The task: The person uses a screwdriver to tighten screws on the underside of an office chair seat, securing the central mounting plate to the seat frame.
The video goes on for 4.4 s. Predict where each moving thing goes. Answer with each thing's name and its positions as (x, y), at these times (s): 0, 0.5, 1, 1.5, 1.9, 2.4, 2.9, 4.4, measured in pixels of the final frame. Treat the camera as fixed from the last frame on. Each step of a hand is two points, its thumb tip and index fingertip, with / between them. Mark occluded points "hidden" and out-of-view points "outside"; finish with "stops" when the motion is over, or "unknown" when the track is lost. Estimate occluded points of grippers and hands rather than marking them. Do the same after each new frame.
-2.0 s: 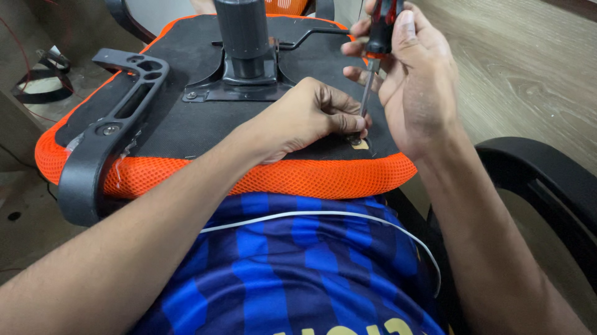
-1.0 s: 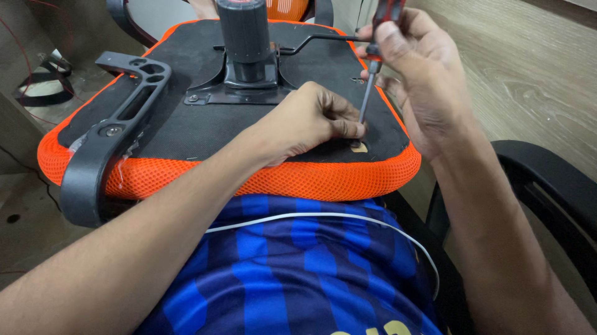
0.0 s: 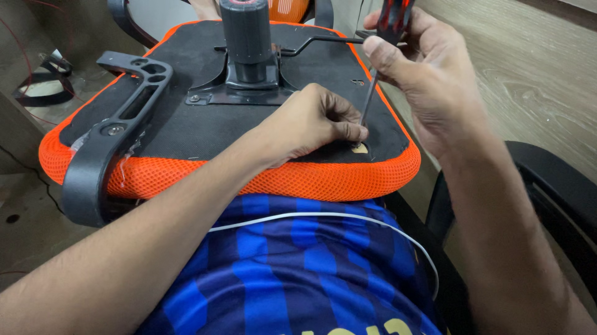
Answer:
red and black screwdriver: (384, 48) (384, 51) (383, 51) (378, 44) (388, 45) (389, 45) (448, 10) (283, 100)
left hand: (359, 136)/(354, 138) (363, 136)/(354, 140) (368, 133)/(377, 120) (366, 132)/(362, 137) (359, 134)/(353, 134) (364, 130)/(356, 130) (351, 117)/(371, 112) (294, 105)/(290, 97)
right hand: (365, 48)/(369, 25) (374, 47)/(380, 16) (379, 39)/(384, 8) (378, 43)/(378, 11) (372, 47)/(374, 24) (377, 35)/(379, 9) outside (353, 150)/(363, 148)

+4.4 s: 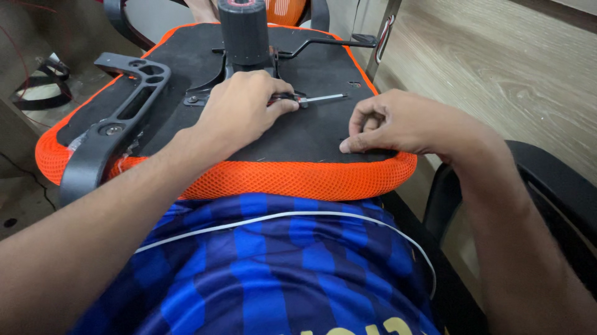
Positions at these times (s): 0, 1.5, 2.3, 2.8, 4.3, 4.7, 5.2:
red and black screwdriver: (285, 100) (296, 110) (293, 118) stops
left hand: (295, 106)/(291, 98) (302, 122)/(309, 82) (331, 135)/(328, 120) (339, 137)/(344, 105) (338, 142)/(338, 125) (341, 145)/(342, 134) (340, 143)/(339, 124)
right hand: (353, 151)/(364, 148) (348, 149)/(353, 133) (348, 145)/(351, 141) (348, 143)/(353, 131) (358, 141)/(366, 142) (363, 141)/(377, 140) (356, 144)/(361, 141)

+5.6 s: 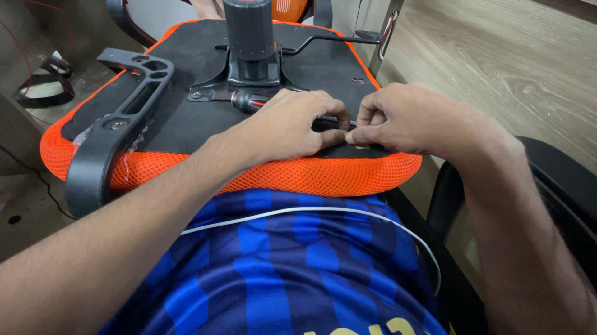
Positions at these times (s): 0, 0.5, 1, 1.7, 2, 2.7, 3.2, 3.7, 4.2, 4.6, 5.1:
left hand: (344, 140)/(340, 125) (342, 140)/(338, 125) (336, 137)/(338, 124) (328, 129)/(338, 122) (311, 121)/(332, 117) (331, 136)/(338, 116) (332, 129)/(330, 120) (321, 126)/(331, 122) stops
right hand: (364, 138)/(375, 137) (357, 137)/(354, 138) (368, 148)/(351, 133) (361, 138)/(375, 137) (349, 142)/(353, 122) (344, 143)/(343, 123) (347, 143)/(344, 121) (363, 139)/(348, 134) (365, 136)/(348, 137) (353, 144)/(368, 139) (352, 140)/(355, 120)

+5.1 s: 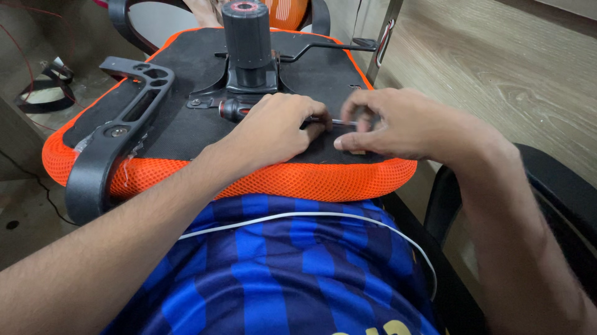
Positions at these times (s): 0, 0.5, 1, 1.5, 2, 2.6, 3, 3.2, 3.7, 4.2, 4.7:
left hand: (321, 130)/(328, 124) (337, 143)/(342, 125) (331, 144)/(322, 133) (324, 136)/(335, 123) (315, 129)/(334, 127) (345, 152)/(338, 130) (344, 152)/(331, 137) (344, 152)/(338, 133) (342, 151)/(333, 131) (343, 150)/(335, 138) (345, 150)/(338, 134)
right hand: (349, 144)/(353, 125) (349, 144)/(366, 136) (342, 149)/(339, 129) (350, 157)/(329, 143) (357, 142)/(351, 146) (341, 148)/(345, 122) (366, 138)/(346, 144) (348, 148)/(362, 136) (344, 152)/(335, 126) (363, 140)/(349, 136) (360, 132)/(352, 130)

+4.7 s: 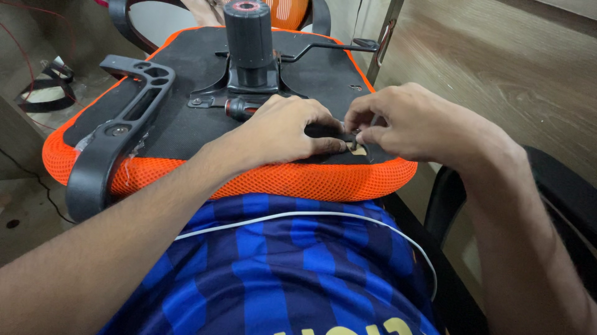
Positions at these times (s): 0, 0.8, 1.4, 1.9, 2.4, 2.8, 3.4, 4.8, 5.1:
red and black screwdriver: (287, 117) (287, 116) (287, 116) (288, 116) (289, 116) (288, 115) (288, 115) (273, 82) (274, 100)
small black screw: (355, 140) hidden hidden (356, 139) (357, 137) (357, 138) (357, 139) (327, 94) (322, 101)
left hand: (343, 150)/(336, 133) (339, 145)/(334, 132) (331, 139)/(335, 129) (330, 139)/(336, 130) (332, 139)/(336, 131) (332, 139)/(334, 130) (330, 139)/(335, 131) (312, 84)/(320, 75) (319, 108)/(320, 99)
right hand: (359, 131)/(350, 129) (348, 138)/(366, 140) (339, 137)/(353, 125) (365, 134)/(350, 139) (362, 133)/(347, 134) (358, 137)/(350, 132) (375, 137)/(358, 141) (339, 89)/(345, 87) (330, 97)/(335, 97)

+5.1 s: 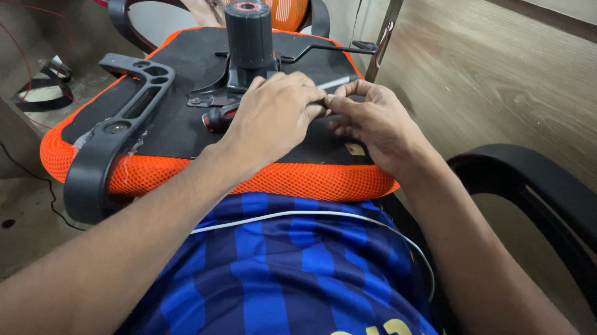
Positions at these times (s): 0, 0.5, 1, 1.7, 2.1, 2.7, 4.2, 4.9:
red and black screwdriver: (275, 101) (260, 120) (350, 56) (386, 30) (380, 29) (380, 29) (390, 68) (389, 55)
left hand: (320, 110)/(321, 102) (297, 117)/(294, 129) (311, 105)/(311, 103) (293, 113)/(291, 116) (294, 105)/(294, 114) (312, 107)/(307, 115) (279, 65)/(275, 61) (337, 75)/(336, 81)
right hand: (331, 100)/(336, 100) (328, 115)/(316, 112) (389, 95)/(376, 100) (365, 66)/(366, 56) (364, 69)/(363, 60) (363, 69)/(363, 60) (375, 75)/(371, 76) (369, 74)/(366, 72)

